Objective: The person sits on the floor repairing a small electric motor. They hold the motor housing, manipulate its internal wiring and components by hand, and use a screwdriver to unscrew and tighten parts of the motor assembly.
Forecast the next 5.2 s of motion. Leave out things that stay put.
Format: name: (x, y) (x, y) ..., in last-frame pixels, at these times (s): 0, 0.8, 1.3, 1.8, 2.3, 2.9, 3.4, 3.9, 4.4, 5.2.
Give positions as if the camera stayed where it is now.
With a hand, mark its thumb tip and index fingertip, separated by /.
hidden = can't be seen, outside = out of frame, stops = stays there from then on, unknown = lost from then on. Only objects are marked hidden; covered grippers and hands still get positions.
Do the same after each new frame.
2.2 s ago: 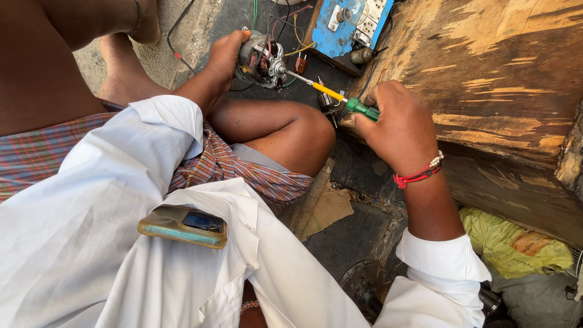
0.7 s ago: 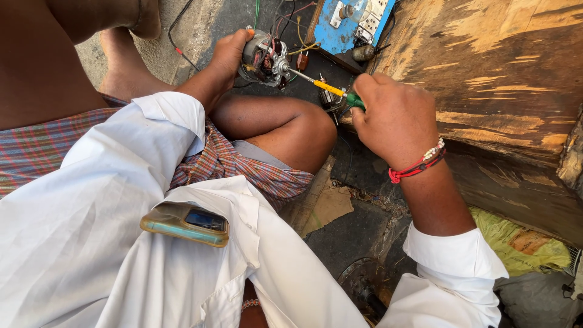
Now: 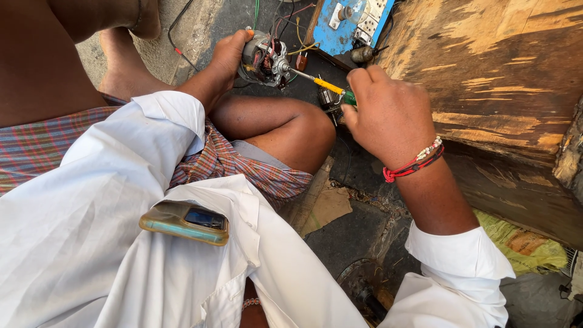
green and yellow screwdriver: (339, 90) (338, 90) (339, 89) (392, 95) (333, 149) (340, 136) stops
right hand: (345, 109)/(357, 88) (350, 107)/(357, 95) (355, 96)/(362, 96) (402, 127)/(419, 114) (329, 150)/(336, 140) (290, 76)/(298, 58) (288, 74)/(291, 66) (288, 75)/(292, 65) (286, 73)/(292, 68) (288, 73)/(294, 70)

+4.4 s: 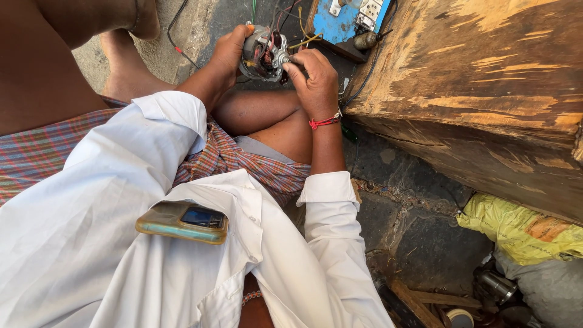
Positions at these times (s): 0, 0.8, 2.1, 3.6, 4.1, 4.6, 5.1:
green and yellow screwdriver: (344, 127) (344, 127) (344, 127) (344, 127) (342, 123) (355, 155) (356, 106)
left hand: (249, 26)/(258, 36) (247, 24)/(258, 34) (247, 28)/(255, 37) (239, 21)/(254, 28) (237, 24)/(248, 32) (240, 19)/(253, 26) (246, 21)/(256, 29)
right hand: (285, 64)/(291, 58) (287, 64)/(293, 60) (284, 66)/(295, 65) (367, 127)/(361, 129) (343, 138)/(351, 125) (363, 172)/(373, 164) (377, 135)/(387, 124)

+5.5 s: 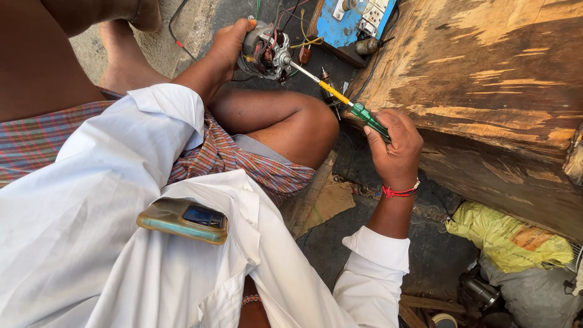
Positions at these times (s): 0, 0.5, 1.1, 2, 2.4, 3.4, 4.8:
right hand: (367, 125)/(375, 116) (369, 126)/(378, 116) (368, 125)/(376, 114) (371, 123)/(379, 113) (368, 125)/(378, 112) (361, 121)/(380, 109) (357, 107)/(371, 101)

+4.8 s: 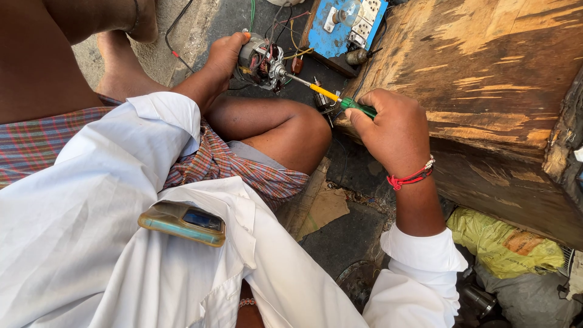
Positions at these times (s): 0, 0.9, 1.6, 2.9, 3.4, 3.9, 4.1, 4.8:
small electric motor with wires: (260, 63) (257, 58) (258, 56) (276, 52) (277, 51) (272, 52) (266, 50) (257, 54)
green and yellow screwdriver: (335, 97) (346, 170) (332, 171) stops
left hand: (246, 34)/(253, 44) (241, 31)/(254, 41) (240, 29)/(248, 34) (256, 21)/(260, 33) (256, 22)/(260, 35) (251, 24)/(259, 35) (245, 23)/(254, 35) (238, 29)/(247, 38)
right hand: (349, 112)/(362, 107) (348, 189)/(354, 184) (335, 178)/(343, 179) (293, 65)/(300, 43) (292, 66)/(302, 44) (297, 71)/(312, 51) (344, 119)/(348, 111) (326, 171)/(331, 168)

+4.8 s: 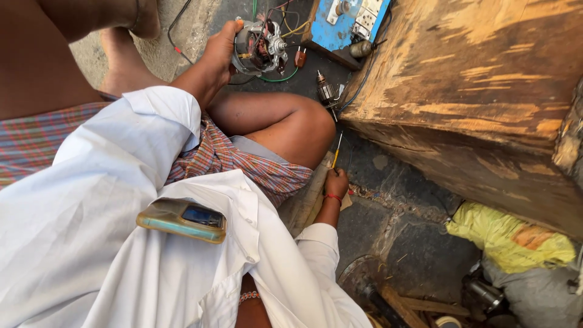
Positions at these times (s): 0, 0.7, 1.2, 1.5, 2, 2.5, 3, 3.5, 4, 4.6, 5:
small electric motor with wires: (259, 47) (260, 46) (261, 48) (263, 49) (261, 53) (260, 54) (261, 54) (261, 54) (261, 54) (260, 59) (259, 60)
green and yellow screwdriver: (334, 164) (358, 179) (347, 110) (344, 102) (343, 98) (343, 96) (343, 96) (342, 95) (342, 93) (338, 89) (340, 89)
right hand: (330, 165)/(335, 163) (359, 193)/(363, 184) (366, 132)/(372, 116) (362, 121)/(367, 104) (362, 117)/(364, 103) (362, 113)/(363, 100) (362, 108)/(362, 99) (362, 106)/(361, 98) (360, 104)/(360, 98) (354, 106)/(357, 90) (357, 101)/(362, 88)

